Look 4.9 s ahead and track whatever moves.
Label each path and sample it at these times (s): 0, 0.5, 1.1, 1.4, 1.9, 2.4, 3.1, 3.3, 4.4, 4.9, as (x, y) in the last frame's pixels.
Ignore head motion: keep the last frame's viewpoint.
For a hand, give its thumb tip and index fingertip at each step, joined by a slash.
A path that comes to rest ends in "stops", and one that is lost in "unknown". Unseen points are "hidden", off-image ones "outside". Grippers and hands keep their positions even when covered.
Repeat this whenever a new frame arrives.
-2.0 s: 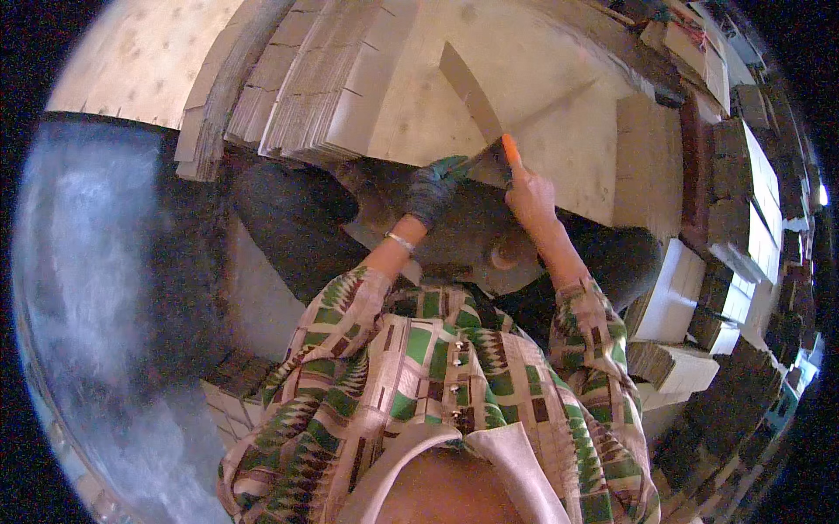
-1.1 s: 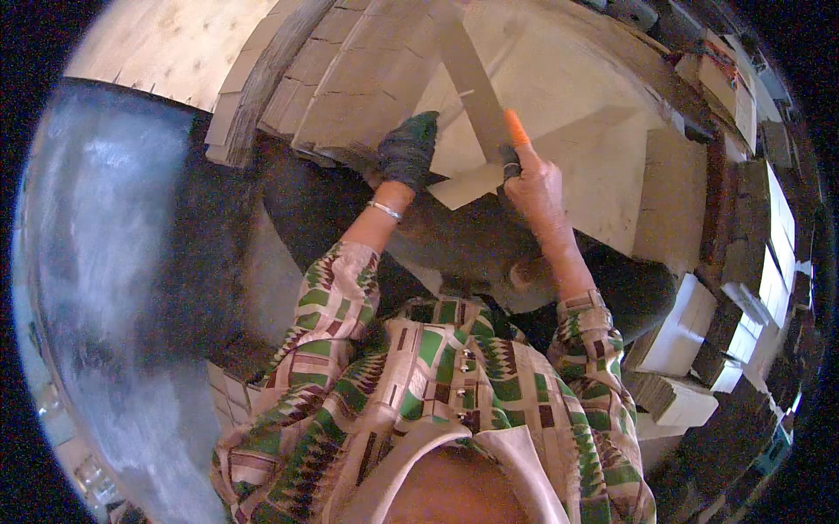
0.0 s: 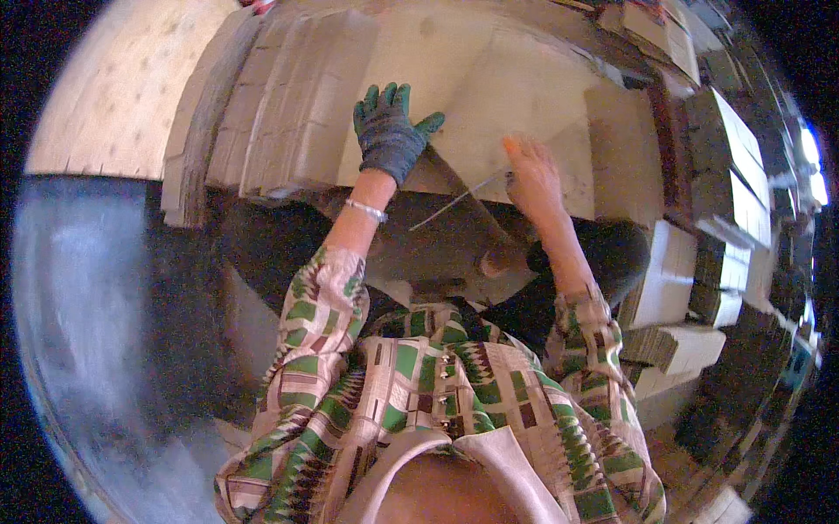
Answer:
long slotted cardboard strip: (496, 176) (447, 179) (443, 175) (440, 178) (449, 170) (442, 179) stops
short slotted cardboard strip: (452, 183) (413, 201) (387, 174) stops
long slotted cardboard strip: (430, 115) (427, 122) (411, 128) (411, 128) (411, 128) (405, 135) (405, 130) (416, 123) stops
short slotted cardboard strip: hidden (617, 147) (607, 128) (563, 111) (497, 102) (488, 104) (486, 110) (490, 111) (497, 118) (503, 115)
short slotted cardboard strip: hidden hidden hidden hidden hidden hidden hidden hidden (607, 148) (611, 127)
left hand: (437, 115)/(407, 90) (400, 129)/(386, 114) (481, 148)/(473, 142) (476, 149)/(467, 151) (494, 140)/(480, 127) (440, 116)/(431, 120) (452, 102)/(436, 101) (489, 149)/(474, 139) (479, 163)/(472, 165) (444, 186)/(431, 186)
right hand: (516, 172)/(502, 142) (480, 177)/(477, 137) (628, 170)/(635, 155) (569, 156)/(590, 108) (519, 171)/(518, 119) (509, 161)/(502, 113) (508, 147)/(498, 110) (513, 144)/(501, 107) (521, 171)/(507, 128) (633, 173)/(642, 162)

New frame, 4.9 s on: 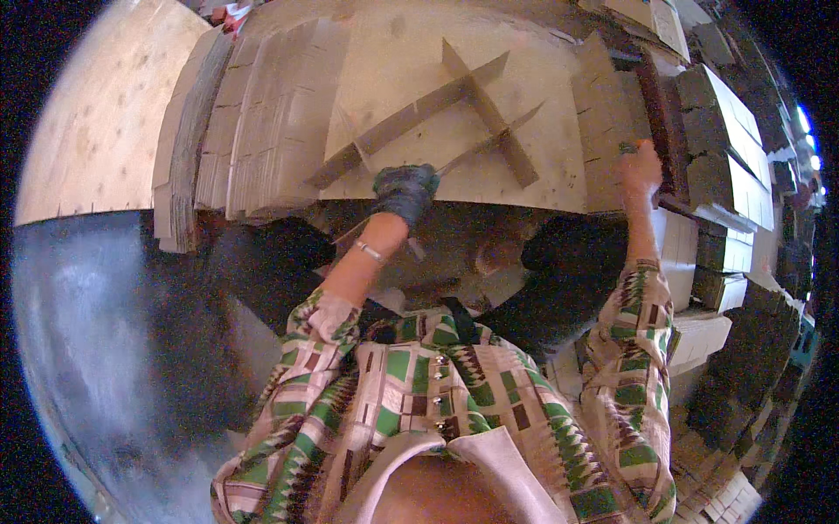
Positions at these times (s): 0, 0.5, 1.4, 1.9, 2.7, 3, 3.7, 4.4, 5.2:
long slotted cardboard strip: (439, 172) (447, 163) (439, 171) (439, 171) (261, 127) (170, 147) hidden hidden hidden
short slotted cardboard strip: (376, 179) (376, 179) (376, 177) (380, 177) (259, 157) (169, 169) hidden hidden hidden
long slotted cardboard strip: (405, 119) (405, 119) (400, 120) (405, 121) (257, 121) (168, 144) hidden hidden hidden
short slotted cardboard strip: (489, 111) (489, 111) (489, 111) (489, 111) (239, 58) (165, 99) hidden hidden hidden
short slotted cardboard strip: (606, 111) (449, 109) (436, 121) (436, 130) (267, 96) (174, 123) hidden hidden hidden
long slotted cardboard strip: hidden hidden hidden hidden hidden (347, 117) (313, 130) (392, 110) (481, 119)
short slotted cardboard strip: hidden hidden hidden hidden hidden (623, 152) (616, 138) (566, 45) (405, 120)
left hand: (437, 181)/(424, 181) (449, 161)/(439, 165) (420, 121)/(403, 114) (409, 118)/(397, 114) (258, 99)/(257, 97) (201, 147)/(180, 138) (310, 170)/(290, 155) (370, 145)/(369, 138) (321, 135)/(278, 113)
right hand: (631, 158)/(639, 147) (499, 186)/(489, 135) (480, 177)/(469, 125) (478, 194)/(462, 143) (452, 151)/(448, 147) (491, 201)/(486, 192) (635, 171)/(644, 148) (582, 132)/(595, 85) (465, 141)/(458, 90)

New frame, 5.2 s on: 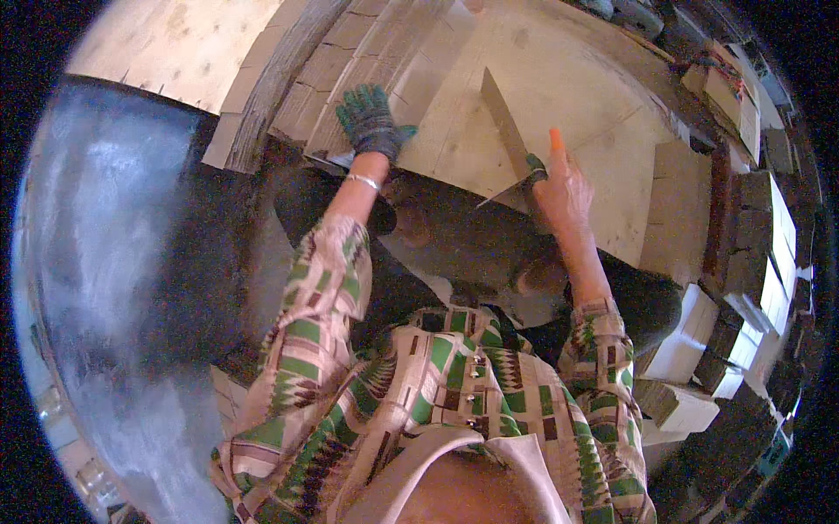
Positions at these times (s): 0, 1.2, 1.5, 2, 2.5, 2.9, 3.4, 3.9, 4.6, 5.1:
long slotted cardboard strip: (564, 157) (540, 189) (530, 180) (518, 173) (503, 180) (509, 181) (509, 181) (509, 181) (502, 191) (501, 191)
short slotted cardboard strip: (511, 141) (518, 192) (479, 182) (488, 187) (461, 178) stops
long slotted cardboard strip: (413, 85) (497, 130) (479, 123) (490, 132) (466, 137) (472, 141) (468, 145) (468, 144) (480, 132) (480, 132)
short slotted cardboard strip: hidden (672, 208) (672, 208) (665, 204) (592, 111) (569, 122) (551, 122) (550, 137) (555, 131) (554, 130)
left hand: (411, 122)/(376, 88) (492, 130)/(471, 97) (470, 132)/(460, 128) (538, 166)/(521, 130) (533, 164)/(526, 165) (535, 130)/(521, 107) (506, 127)/(498, 130) (510, 125)/(496, 129) (527, 179)/(521, 182) (527, 177)/(517, 181)
right hand: (545, 173)/(554, 125) (607, 197)/(614, 153) (544, 191)/(530, 156) (665, 234)/(680, 226) (591, 167)/(607, 127) (570, 176)/(584, 137) (559, 172)/(566, 135) (564, 171)/(561, 132) (571, 165)/(567, 129) (575, 165)/(566, 123)

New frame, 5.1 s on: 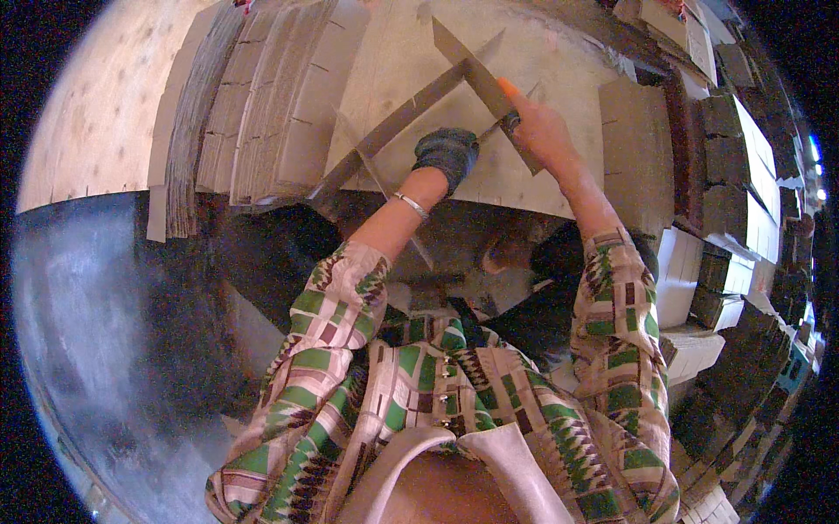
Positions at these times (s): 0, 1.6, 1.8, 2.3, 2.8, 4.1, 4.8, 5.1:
long slotted cardboard strip: (446, 166) (453, 159) (451, 157) (451, 150) (443, 157) hidden hidden hidden
short slotted cardboard strip: (629, 151) (452, 107) (447, 110) (439, 109) (441, 124) hidden hidden hidden
long slotted cardboard strip: hidden hidden hidden hidden hidden (358, 96) (325, 87) (364, 104)
short slotted cardboard strip: hidden hidden hidden hidden hidden (647, 165) (512, 101) (422, 82)
left hand: (472, 145)/(464, 149) (444, 170)/(441, 170) (442, 166)/(439, 165) (396, 109)/(393, 107) (400, 115)/(364, 108) (283, 101)/(235, 85) (302, 119)/(296, 119) (363, 119)/(365, 110)
right hand: (520, 123)/(502, 80) (489, 153)/(482, 107) (480, 153)/(467, 107) (472, 164)/(463, 114) (523, 134)/(538, 103) (584, 176)/(614, 146) (540, 167)/(544, 118) (469, 144)/(461, 84)

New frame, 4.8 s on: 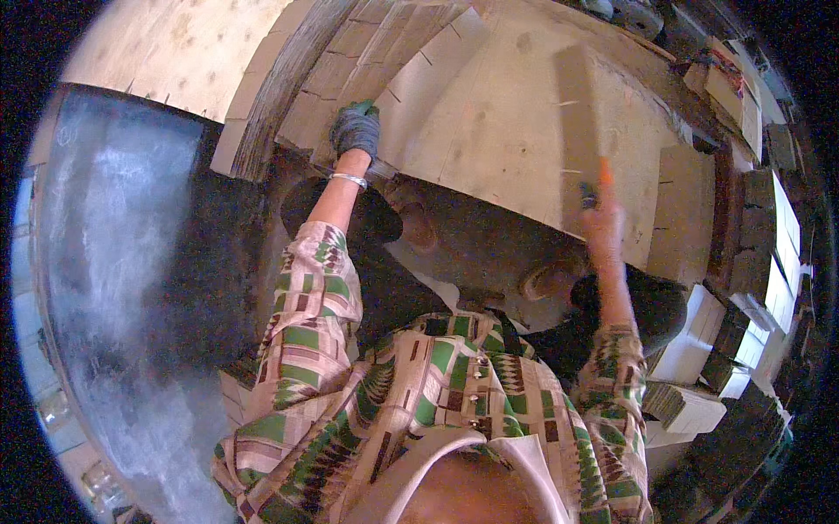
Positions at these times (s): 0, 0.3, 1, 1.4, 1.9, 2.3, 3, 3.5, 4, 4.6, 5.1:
long slotted cardboard strip: (406, 85) (443, 109) (560, 165) (562, 163) (555, 184) (548, 194) (503, 184) (496, 178) (497, 180) (516, 184) (516, 184)
short slotted cardboard strip: (579, 138) (507, 98) (513, 145) (514, 127) (505, 171) (513, 195) (463, 197) (440, 195) stops
long slotted cardboard strip: hidden hidden (430, 86) (419, 88) (506, 142) (513, 134) (500, 137) (477, 137) (477, 137) (472, 138) (470, 141)
short slotted cardboard strip: hidden hidden hidden hidden hidden (682, 207) (677, 211) (699, 182) (595, 107) (575, 114) (564, 134)
left hand: (377, 109)/(371, 109) (439, 123)/(442, 116) (434, 126)/(394, 83) (404, 108)/(397, 105) (485, 157)/(474, 151) (506, 136)/(491, 113) (538, 167)/(522, 134) (536, 161)/(530, 154) (538, 164)/(531, 165) (530, 116)/(519, 102) (508, 125)/(499, 126)
right hand: (592, 207)/(605, 160) (535, 168)/(541, 109) (547, 175)/(553, 126) (533, 171)/(536, 117) (521, 204)/(506, 162) (561, 194)/(553, 169) (681, 242)/(691, 240) (682, 223)/(700, 208) (589, 172)/(602, 123) (578, 183)/(582, 134) (567, 195)/(561, 145)

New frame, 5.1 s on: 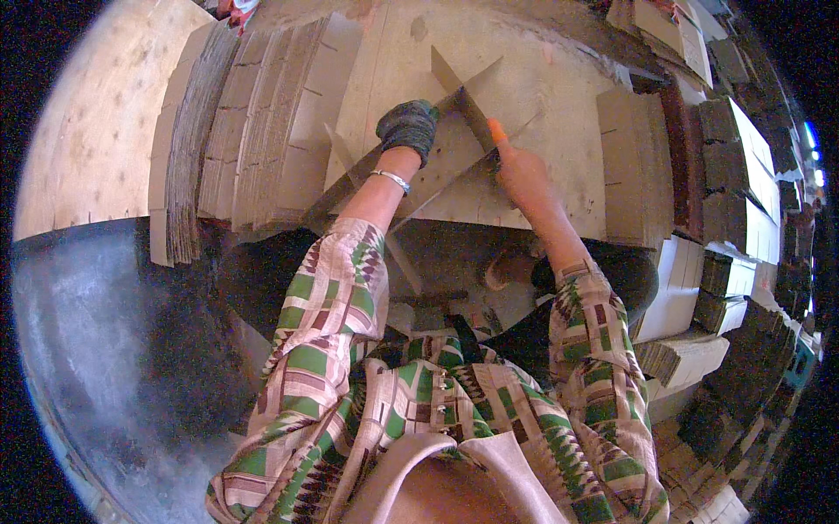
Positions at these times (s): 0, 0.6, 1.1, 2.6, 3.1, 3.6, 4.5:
long slotted cardboard strip: (446, 186) (434, 185) (447, 173) (158, 127) (183, 134) hidden hidden
short slotted cardboard strip: (370, 210) (377, 200) (404, 190) (168, 147) (184, 154) hidden hidden
long slotted cardboard strip: (400, 138) (398, 124) (410, 123) (164, 116) (186, 126) hidden hidden
short slotted cardboard strip: (478, 124) (490, 127) (490, 127) (162, 82) (186, 89) hidden hidden
short slotted cardboard strip: (627, 160) (653, 130) (460, 113) (164, 99) (188, 110) hidden hidden
long slotted cardboard strip: hidden hidden hidden (345, 105) (345, 105) (310, 107) (491, 139)
short slotted cardboard strip: hidden hidden hidden (638, 170) (638, 170) (650, 150) (435, 144)
left hand: (432, 112)/(424, 115) (432, 154)/(410, 127) (433, 181)/(430, 181) (167, 87)/(158, 73) (238, 104)/(202, 100) (307, 137)/(299, 127) (419, 155)/(383, 123)
right hand: (508, 170)/(491, 121) (653, 166)/(664, 151) (497, 173)/(496, 121) (481, 171)/(479, 164) (549, 185)/(555, 157) (661, 183)/(675, 170) (486, 173)/(472, 125)

